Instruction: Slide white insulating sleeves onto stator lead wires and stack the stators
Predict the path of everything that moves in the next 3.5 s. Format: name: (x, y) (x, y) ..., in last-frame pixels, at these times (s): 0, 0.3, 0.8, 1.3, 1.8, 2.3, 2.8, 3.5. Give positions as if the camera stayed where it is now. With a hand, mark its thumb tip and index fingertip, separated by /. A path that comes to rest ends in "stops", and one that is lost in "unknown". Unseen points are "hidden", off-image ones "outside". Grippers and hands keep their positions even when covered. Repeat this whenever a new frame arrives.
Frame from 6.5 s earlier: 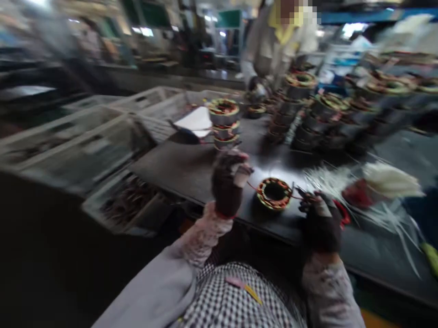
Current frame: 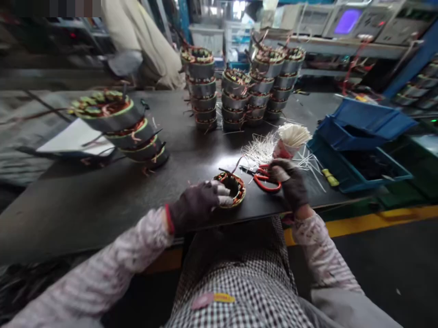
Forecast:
white insulating sleeve: hidden hidden (261, 195) (247, 214) (239, 202) hidden hidden hidden
left hand: (222, 200)/(236, 202) (225, 200)/(233, 202) (218, 178)/(212, 165) (222, 186)/(226, 176) (232, 192)/(234, 192) (236, 196)/(237, 196) (234, 195)/(237, 192) (233, 199)/(233, 198)
right hand: (273, 166)/(274, 162) (308, 135)/(309, 134) (281, 211)/(279, 208) (260, 241)/(256, 235) (242, 206)/(245, 204) (237, 197)/(234, 194) (236, 193)/(230, 189) (243, 201)/(244, 203)

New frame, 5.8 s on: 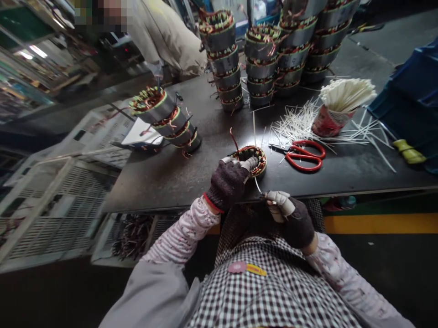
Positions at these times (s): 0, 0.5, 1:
white insulating sleeve: (258, 186) (253, 177) (256, 179)
right hand: (266, 206)/(261, 199) (254, 197)/(251, 190) (257, 177)/(262, 176)

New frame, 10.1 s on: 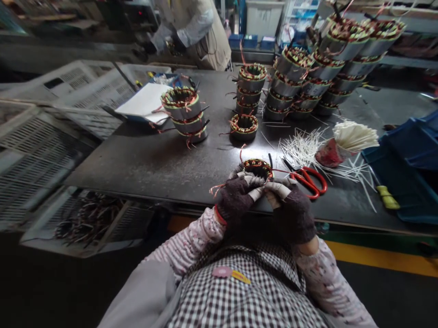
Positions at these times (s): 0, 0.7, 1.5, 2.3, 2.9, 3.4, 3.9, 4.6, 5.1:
wound stator with lead wires: (255, 176) (256, 177) (254, 186) (261, 179) (258, 176) (259, 177) (260, 176) (258, 174) (256, 173)
white insulating sleeve: hidden hidden (295, 179) (285, 189) (276, 198) (275, 196) hidden hidden hidden
left hand: (264, 188)/(266, 186) (267, 199)/(269, 195) (252, 198)/(262, 201) (268, 190)/(271, 188) (260, 183)/(259, 174) (263, 184)/(263, 179) (267, 189)/(269, 189) (261, 188)/(268, 186) (254, 194)/(262, 194)
right hand: (269, 189)/(263, 186) (280, 159)/(275, 166) (283, 181)/(281, 172) unknown

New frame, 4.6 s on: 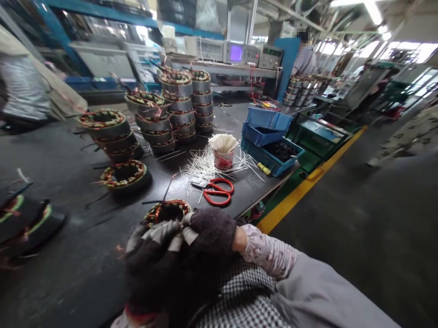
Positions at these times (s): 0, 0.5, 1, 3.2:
wound stator with lead wires: (168, 221) (167, 222) (172, 228) (185, 215)
left hand: (175, 236)/(180, 229) (174, 247)/(183, 239) (164, 234)/(150, 218) (182, 229)/(188, 211)
right hand: (181, 241)/(184, 239) (176, 265)/(183, 243) (199, 194)/(200, 198) (202, 249)/(195, 244)

